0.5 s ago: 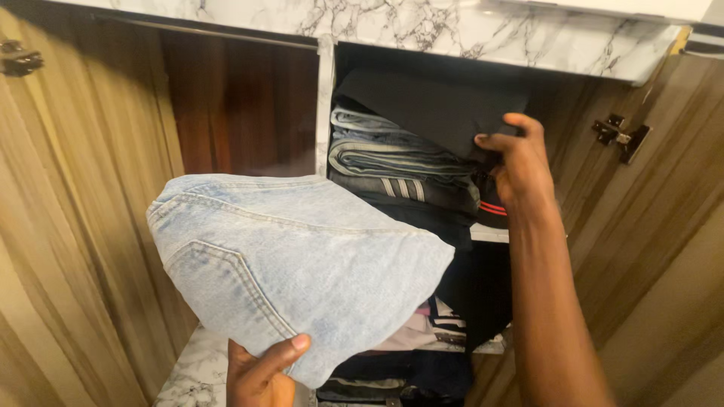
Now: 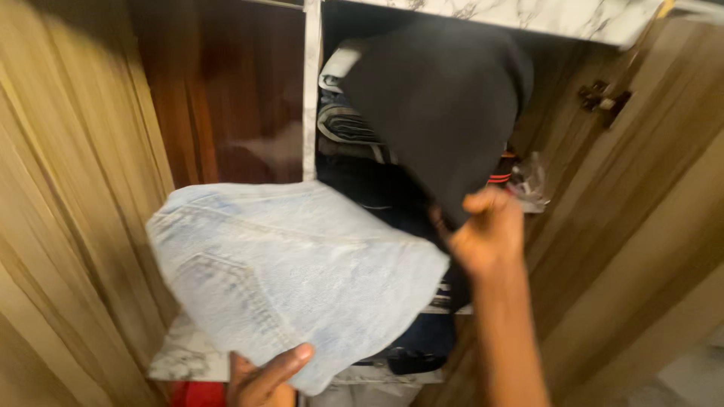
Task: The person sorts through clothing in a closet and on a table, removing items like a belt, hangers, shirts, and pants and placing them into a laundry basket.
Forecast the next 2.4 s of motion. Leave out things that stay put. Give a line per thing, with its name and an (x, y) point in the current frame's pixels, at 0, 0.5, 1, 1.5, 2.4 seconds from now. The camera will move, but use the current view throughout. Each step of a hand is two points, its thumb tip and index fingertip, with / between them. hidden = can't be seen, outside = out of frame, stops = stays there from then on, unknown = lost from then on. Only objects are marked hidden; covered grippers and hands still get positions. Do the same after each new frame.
folded light blue jeans: (294, 275) outside hidden hidden hidden
folded black pants: (441, 113) (320, 336) outside hidden hidden
left hand: (300, 358)/(268, 298) outside unknown
right hand: (472, 197)/(464, 170) outside outside unknown

